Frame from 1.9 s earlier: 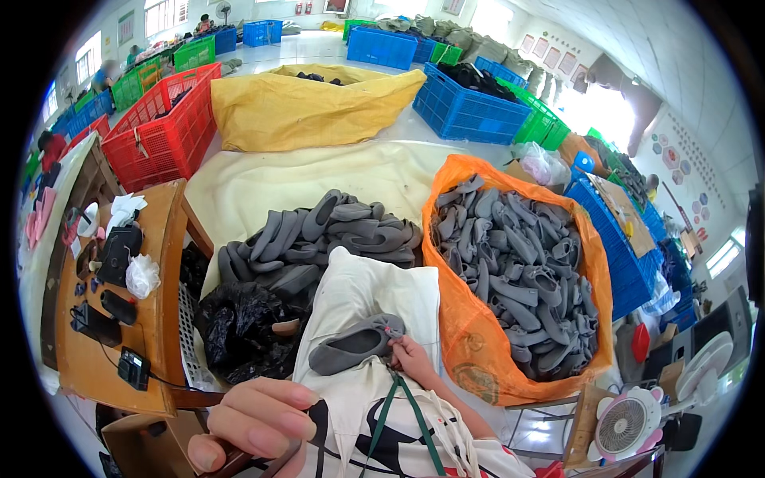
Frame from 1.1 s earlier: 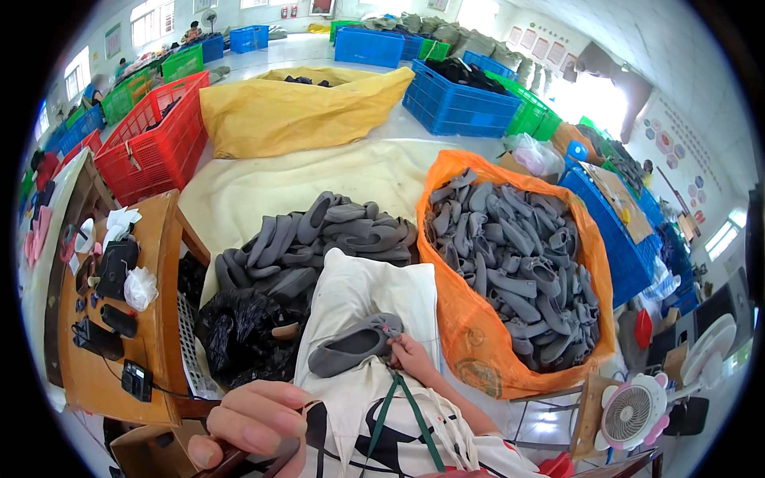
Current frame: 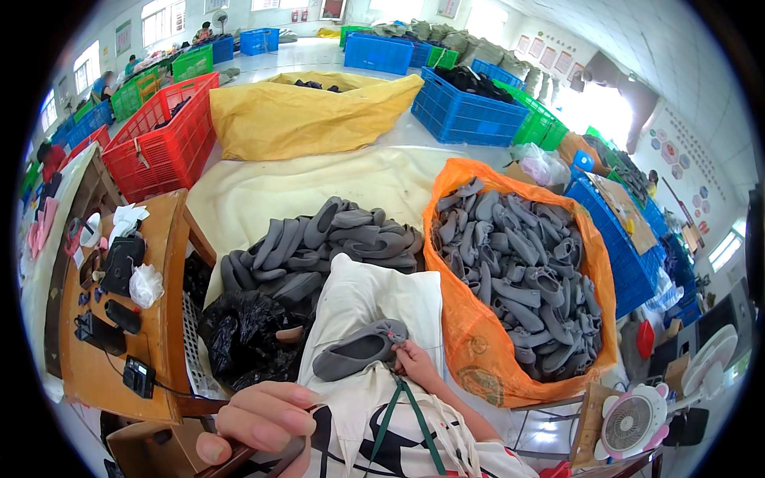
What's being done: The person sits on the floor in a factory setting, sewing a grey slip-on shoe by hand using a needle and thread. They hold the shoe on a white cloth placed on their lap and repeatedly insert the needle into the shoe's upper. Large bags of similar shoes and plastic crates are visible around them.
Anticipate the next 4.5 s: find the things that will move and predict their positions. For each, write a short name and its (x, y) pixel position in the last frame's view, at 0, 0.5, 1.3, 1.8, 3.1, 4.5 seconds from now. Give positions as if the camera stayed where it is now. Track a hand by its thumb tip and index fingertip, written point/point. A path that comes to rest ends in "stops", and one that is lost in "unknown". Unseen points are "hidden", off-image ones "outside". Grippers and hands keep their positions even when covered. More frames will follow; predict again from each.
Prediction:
dark smartphone: (258, 462) (249, 464) (273, 424) (311, 418) (325, 427) (407, 396)
left hand: outside/(207, 444) outside/(192, 440) (258, 429)/(223, 395) (306, 434)/(265, 404) (350, 410)/(338, 369) (411, 435)/(360, 388)

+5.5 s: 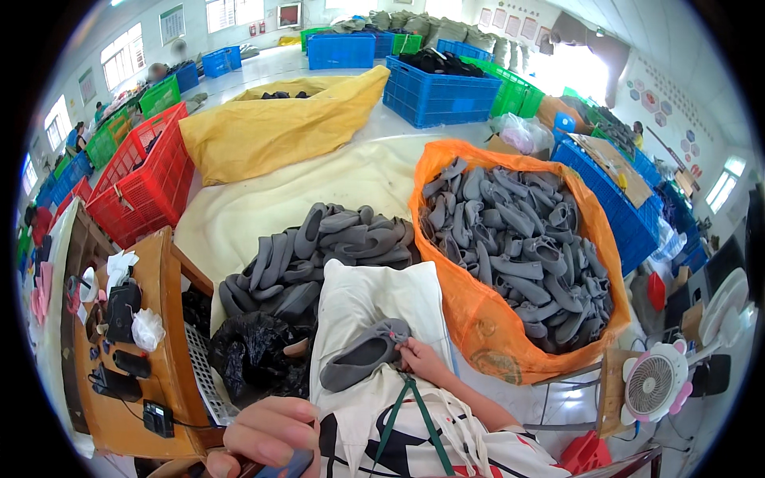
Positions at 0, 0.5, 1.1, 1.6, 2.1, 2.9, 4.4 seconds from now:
dark smartphone: (280, 467) (257, 469) (282, 459) (295, 446) (284, 458) outside (288, 463)
left hand: outside/(254, 457) outside/(214, 463) outside/(225, 453) outside/(256, 441) (326, 459)/(284, 420) outside outside/(254, 455)

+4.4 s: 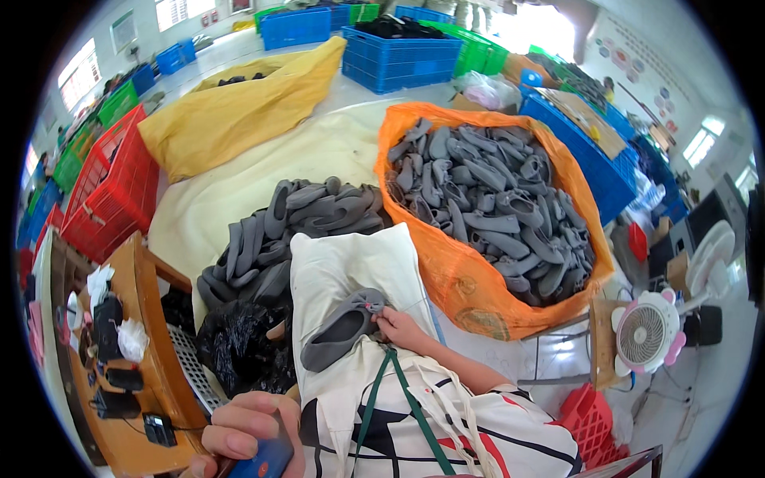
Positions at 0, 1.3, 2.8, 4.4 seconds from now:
dark smartphone: (264, 456) (317, 449) (309, 450) (249, 382)
left hand: outside/(228, 453) (341, 477)/(268, 443) (336, 471)/(255, 439) (251, 444)/(206, 365)

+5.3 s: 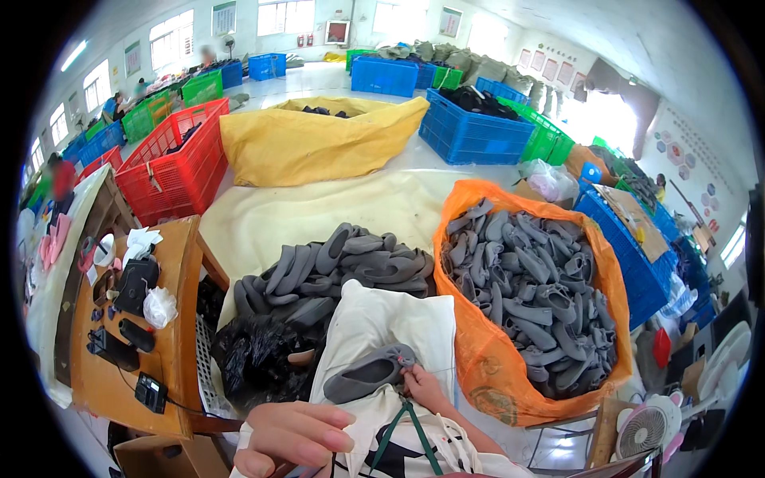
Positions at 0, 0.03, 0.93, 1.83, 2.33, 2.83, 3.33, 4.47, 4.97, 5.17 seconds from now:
dark smartphone: (290, 473) (291, 475) (322, 475) (325, 465) (328, 464) (325, 460) stops
left hand: outside/(265, 457) outside/(262, 459) outside/(259, 467) (363, 473)/(299, 455) outside/(303, 446) outside/(301, 435) outside/(306, 443) outside/(303, 440) (354, 474)/(304, 442) (351, 470)/(298, 439)

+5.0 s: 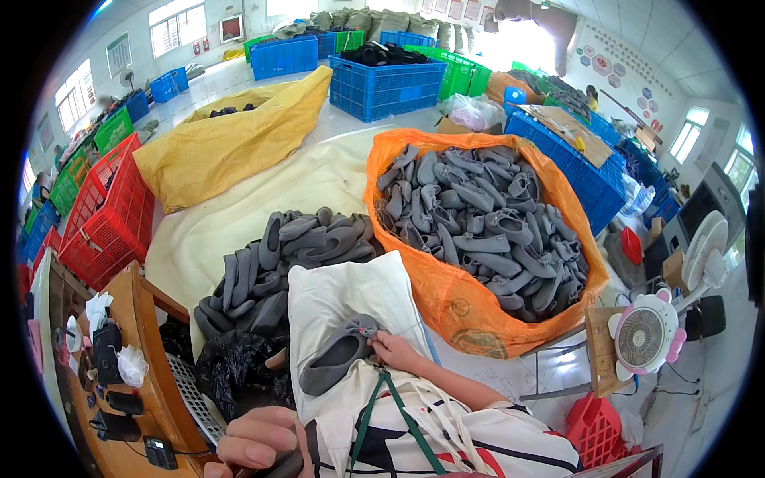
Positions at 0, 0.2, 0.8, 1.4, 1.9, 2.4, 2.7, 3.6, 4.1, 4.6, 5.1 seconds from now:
dark smartphone: (279, 466) (278, 466) (276, 467) (274, 467) (282, 454) (282, 457) (279, 462) outside (282, 476) outside outside
left hand: (318, 477)/(243, 460) (317, 473)/(239, 458) (318, 463)/(226, 473) outside/(229, 462) (299, 441)/(227, 435) (302, 466)/(261, 442) outside/(232, 452) outside outside/(219, 469) outside outside

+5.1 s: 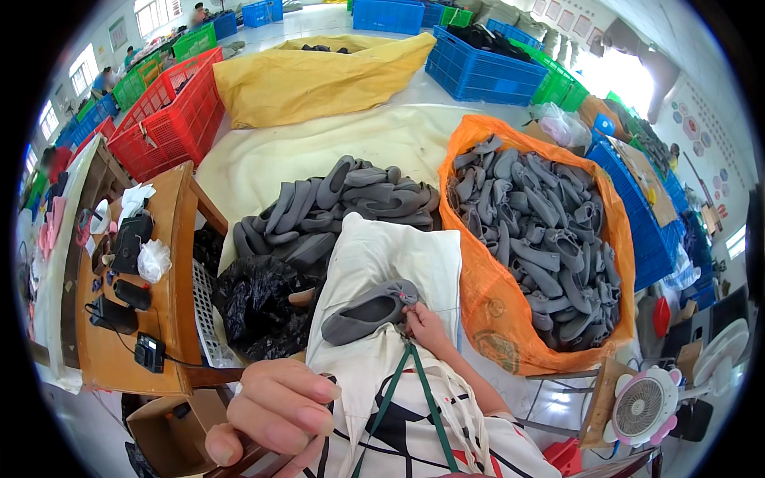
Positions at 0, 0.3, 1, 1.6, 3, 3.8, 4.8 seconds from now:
dark smartphone: (268, 461) (262, 457) (280, 444) (277, 422) (276, 432) (284, 422) (277, 424)
left hand: outside/(214, 443) outside/(209, 434) (301, 463)/(238, 434) outside/(220, 399) outside/(219, 410) (257, 447)/(258, 415) outside/(219, 398)

